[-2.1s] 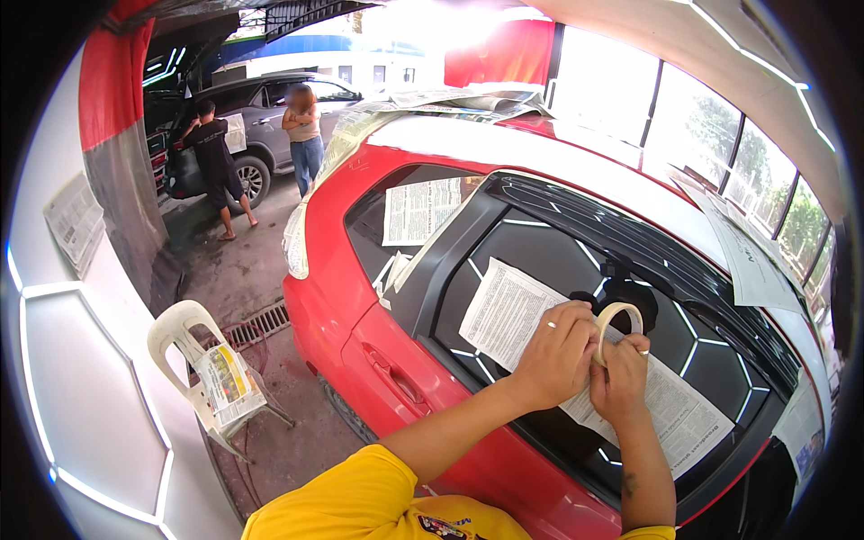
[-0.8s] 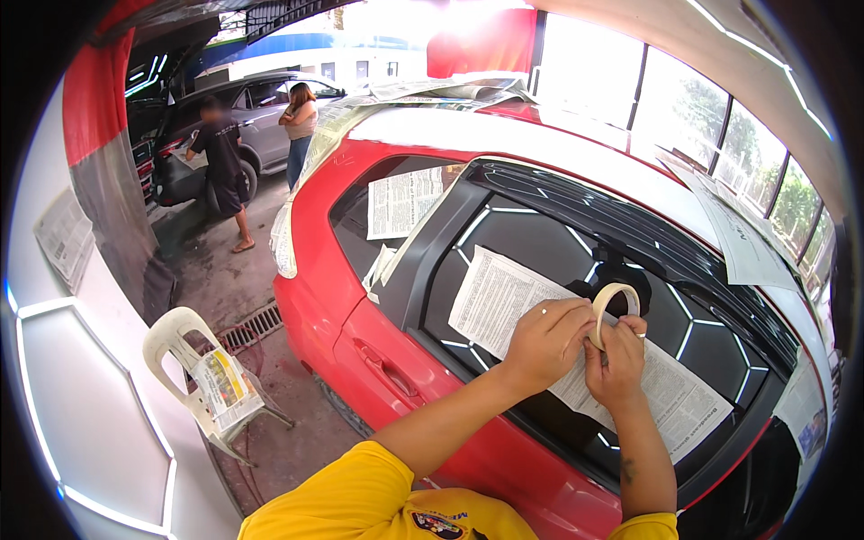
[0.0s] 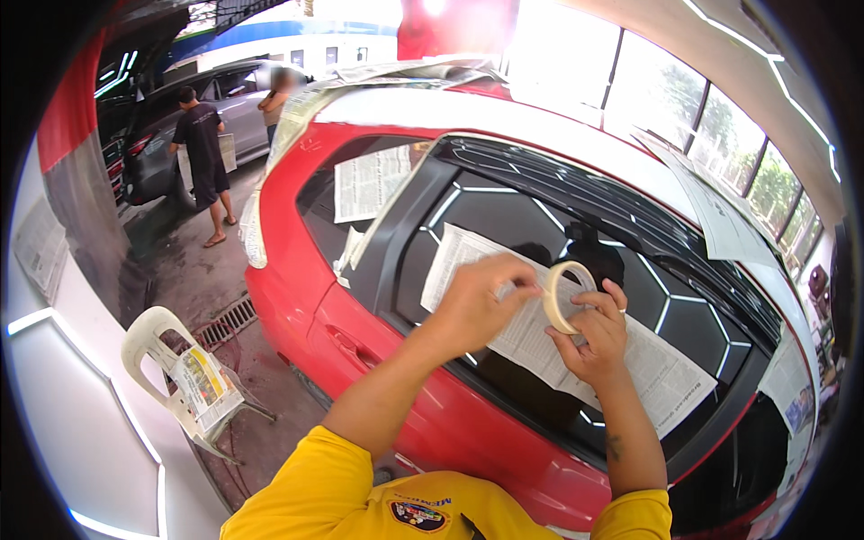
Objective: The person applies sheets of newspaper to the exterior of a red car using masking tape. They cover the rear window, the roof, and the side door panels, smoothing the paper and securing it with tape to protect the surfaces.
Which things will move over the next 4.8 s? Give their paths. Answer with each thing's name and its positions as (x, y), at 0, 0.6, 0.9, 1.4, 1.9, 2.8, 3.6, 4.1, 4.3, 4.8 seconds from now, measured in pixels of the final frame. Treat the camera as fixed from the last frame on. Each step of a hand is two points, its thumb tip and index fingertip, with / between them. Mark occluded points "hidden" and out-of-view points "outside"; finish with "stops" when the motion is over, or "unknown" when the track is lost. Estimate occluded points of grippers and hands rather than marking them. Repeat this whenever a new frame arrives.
roll of masking tape: (571, 296) (576, 285) (576, 276) (567, 281) (562, 287) (575, 294) (631, 310) (593, 286) (606, 277) (600, 280)
left hand: (534, 295)/(530, 284) (463, 220)/(457, 221) (456, 216)/(452, 214) (455, 220)/(450, 219) (449, 219)/(436, 217) (517, 286)/(454, 227) (523, 287)/(452, 225) (524, 289)/(455, 229) (530, 291)/(459, 231) (519, 298)/(481, 256)
right hand: (552, 327)/(566, 325) (581, 301)/(592, 288) (592, 291)/(598, 274) (587, 301)/(592, 283) (579, 307)/(585, 289) (585, 314)/(596, 293) (636, 311)/(636, 288) (626, 307)/(619, 285) (617, 308)/(625, 292) (616, 311)/(636, 297)

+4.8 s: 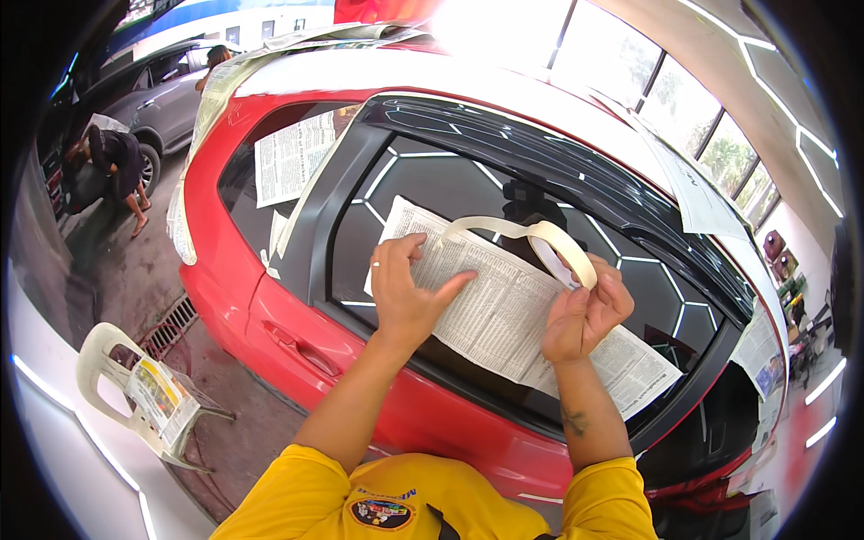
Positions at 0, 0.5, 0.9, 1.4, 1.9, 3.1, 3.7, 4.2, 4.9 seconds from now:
roll of masking tape: (562, 255) (558, 254) (557, 254) (554, 260) (559, 260) (551, 269) (560, 288) (600, 302) (598, 350)
left hand: (467, 275)/(420, 232) (449, 250)/(439, 228) (462, 265)/(460, 248) (397, 185)/(397, 177) (407, 186)/(404, 177) (389, 186)/(367, 191) unknown
right hand: (580, 288)/(604, 274) (575, 290)/(605, 267) (572, 289)/(603, 266) (573, 288)/(613, 262) (584, 288)/(629, 263) (569, 298)/(619, 264) (570, 317)/(587, 296) (588, 316)/(579, 291) (593, 360)/(566, 314)

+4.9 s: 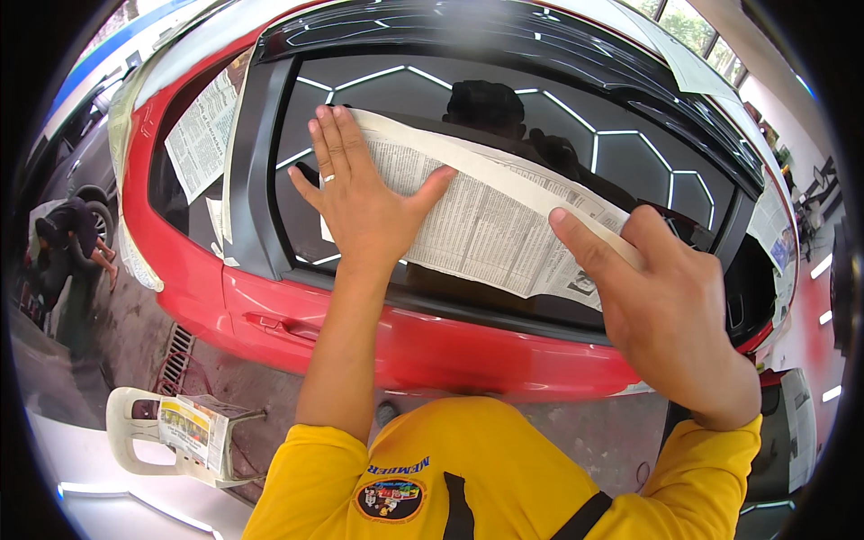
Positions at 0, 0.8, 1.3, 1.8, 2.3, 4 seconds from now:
roll of masking tape: (621, 246) (577, 180) (585, 176) (624, 213) (722, 266) (719, 272)
left hand: (447, 174)/(335, 111) (439, 174)/(329, 116) (552, 218)/(499, 133) (558, 228)/(498, 136) (544, 224)/(485, 134) (663, 286)/(685, 232)
right hand: (617, 258)/(573, 207) (599, 211)/(567, 172) (589, 193)/(565, 160) (640, 233)/(638, 189) (710, 271)/(703, 250) (714, 285)/(710, 260)

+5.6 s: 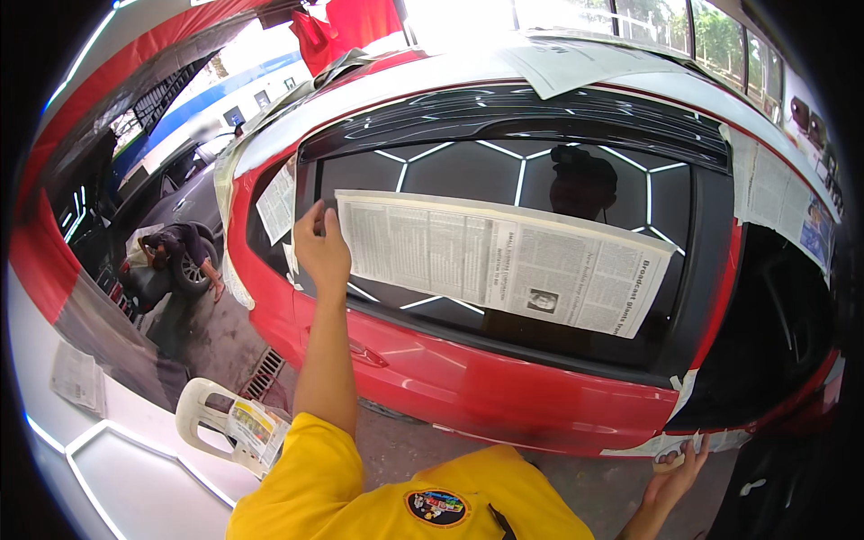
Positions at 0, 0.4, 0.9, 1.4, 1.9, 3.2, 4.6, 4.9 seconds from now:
roll of masking tape: (671, 460) (639, 455) (611, 519) outside outside hidden hidden hidden
long folded newspaper sheet: (493, 259) (503, 253) (488, 256) (454, 406) (651, 519) hidden hidden hidden
left hand: (338, 208)/(329, 198) (342, 194)/(340, 188) (290, 232)/(286, 223) outside unknown
right hand: (690, 440)/(704, 428) (648, 439)/(681, 424) (616, 507)/(668, 502) outside outside unknown

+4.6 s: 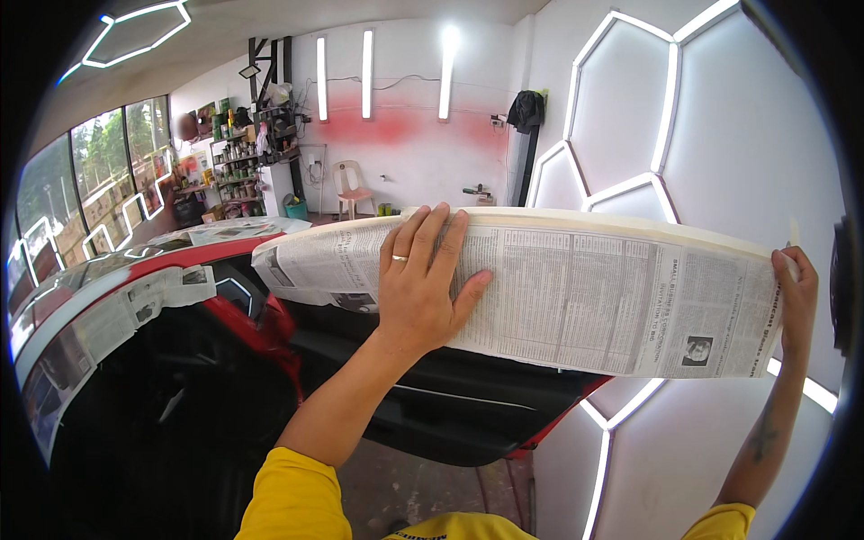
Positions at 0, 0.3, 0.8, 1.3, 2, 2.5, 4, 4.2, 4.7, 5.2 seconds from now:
roll of masking tape: (792, 266) (789, 269) (782, 276) (772, 277) hidden hidden (775, 281) (777, 281) (776, 282) (791, 325)
long folded newspaper sheet: (594, 297) (601, 301) (594, 307) (595, 292) (583, 281) (568, 272) (569, 271) (554, 275) (579, 291) (582, 288)
left hand: (484, 273)/(463, 217) (511, 296)/(480, 220) (599, 337)/(577, 228) (623, 336)/(603, 229) (623, 323)/(597, 221) (614, 316)/(589, 217) (736, 299)/(743, 256) (741, 296)/(743, 259) (462, 224)/(457, 201) (383, 235)/(370, 202)
right hand: (776, 252)/(777, 270) (772, 258)/(773, 275) (764, 264)/(763, 275) (761, 264)/(759, 265) (760, 276)/(750, 283) (746, 275)/(737, 286) (754, 272)/(747, 263) (758, 270)/(747, 265) (761, 269)/(749, 269) (772, 291)/(780, 280)

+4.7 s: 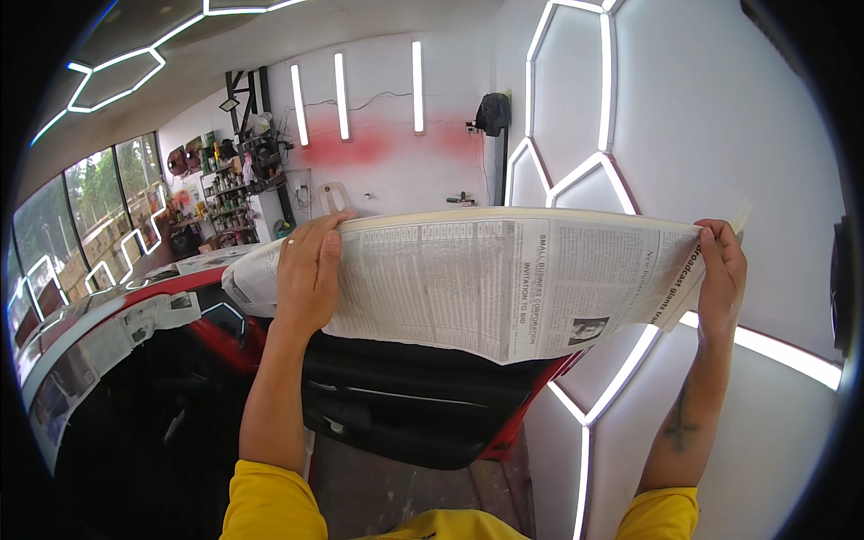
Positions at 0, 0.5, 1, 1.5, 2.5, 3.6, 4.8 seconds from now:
roll of masking tape: (733, 240) (758, 288) (544, 455) (603, 459) (637, 360) (637, 323) (662, 349)
long folded newspaper sheet: (510, 283) (512, 281) (507, 277) (507, 277) (454, 263) (437, 247) (428, 238)
short piece of masking tape: hidden hidden hidden (519, 462) (675, 330) (654, 278) (660, 276)
left hand: (336, 234)/(343, 215) (301, 252)/(294, 225) (515, 443)/(521, 417) (503, 464)/(499, 459) (659, 273)/(694, 272) (661, 283)/(680, 279) (605, 296)/(635, 277)
right hand: (709, 228)/(695, 232) (722, 250)/(736, 236) (526, 486)/(591, 448) (621, 458)/(641, 442) (654, 334)/(653, 324) (628, 286)/(644, 282) (656, 298)/(648, 288)

